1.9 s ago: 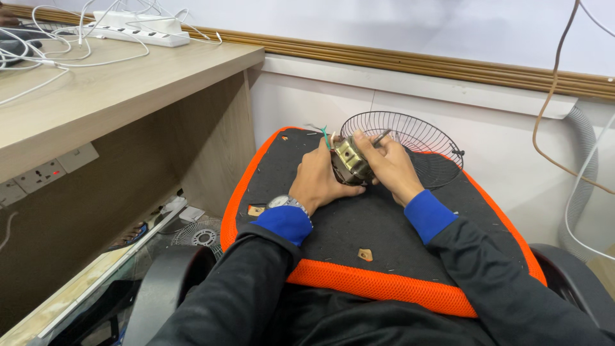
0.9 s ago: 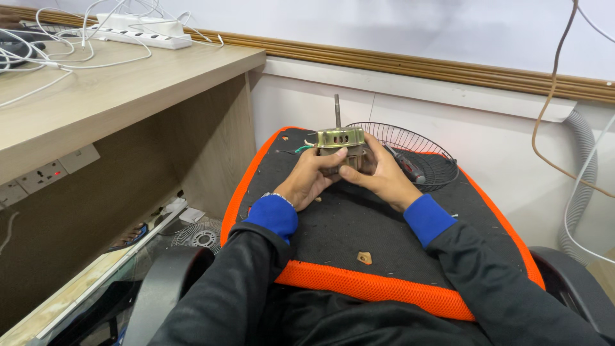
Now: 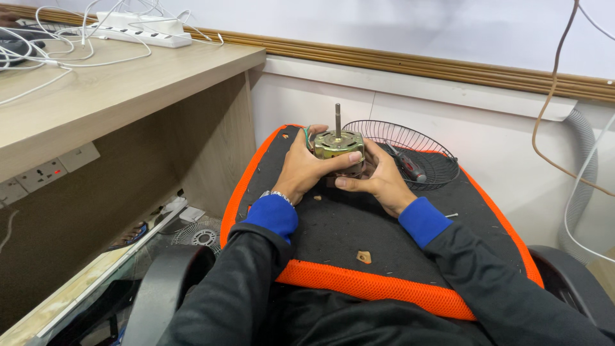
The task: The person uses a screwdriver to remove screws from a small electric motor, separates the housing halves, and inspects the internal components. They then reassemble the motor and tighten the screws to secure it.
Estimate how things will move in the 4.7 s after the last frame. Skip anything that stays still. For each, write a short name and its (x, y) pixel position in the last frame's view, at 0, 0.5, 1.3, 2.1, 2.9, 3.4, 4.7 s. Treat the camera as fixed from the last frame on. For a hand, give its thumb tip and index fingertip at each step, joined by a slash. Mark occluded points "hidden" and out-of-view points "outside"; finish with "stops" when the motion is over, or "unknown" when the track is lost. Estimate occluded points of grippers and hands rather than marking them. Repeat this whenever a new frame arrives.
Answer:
left hand: (352, 158)/(322, 130) (350, 152)/(323, 134) (336, 136)/(305, 117) (355, 174)/(327, 133) (325, 197)/(310, 120) (303, 188)/(295, 182) (320, 174)/(319, 181)
right hand: (339, 186)/(343, 143) (339, 184)/(343, 139) (349, 167)/(359, 129) (351, 153)/(343, 139) (342, 187)/(343, 146) (351, 190)/(349, 141) (335, 183)/(346, 141)

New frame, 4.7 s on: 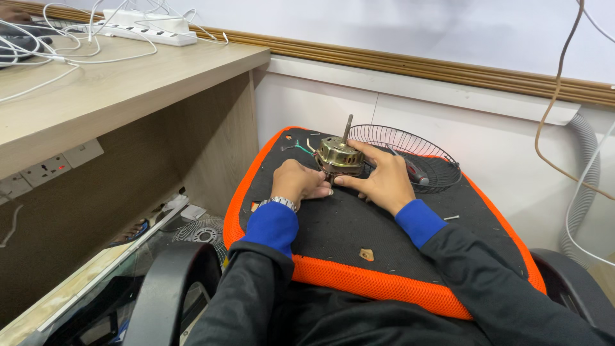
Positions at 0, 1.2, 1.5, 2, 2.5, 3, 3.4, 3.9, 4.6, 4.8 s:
left hand: (323, 173)/(322, 180) (325, 175)/(313, 167) (327, 172)/(315, 166) (326, 173)/(317, 164) (321, 164)/(319, 164) (323, 167)/(323, 166) stops
right hand: (338, 182)/(349, 140) (337, 181)/(350, 141) (336, 181)/(349, 142) (338, 182)/(344, 153) (338, 181)/(340, 156) (338, 180)/(335, 160) (339, 181)/(337, 162) (339, 182)/(336, 162) (364, 157)/(365, 141) (396, 154)/(413, 136)

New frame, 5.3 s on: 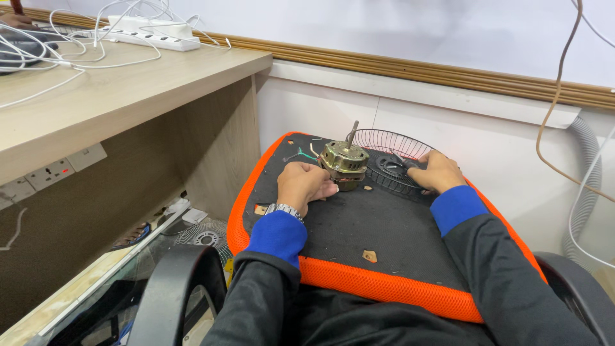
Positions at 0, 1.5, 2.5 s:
red and black screwdriver: (409, 165) (378, 107) (378, 110)
right hand: (412, 171)/(424, 162) (391, 82)/(411, 52) (389, 88)/(410, 56)

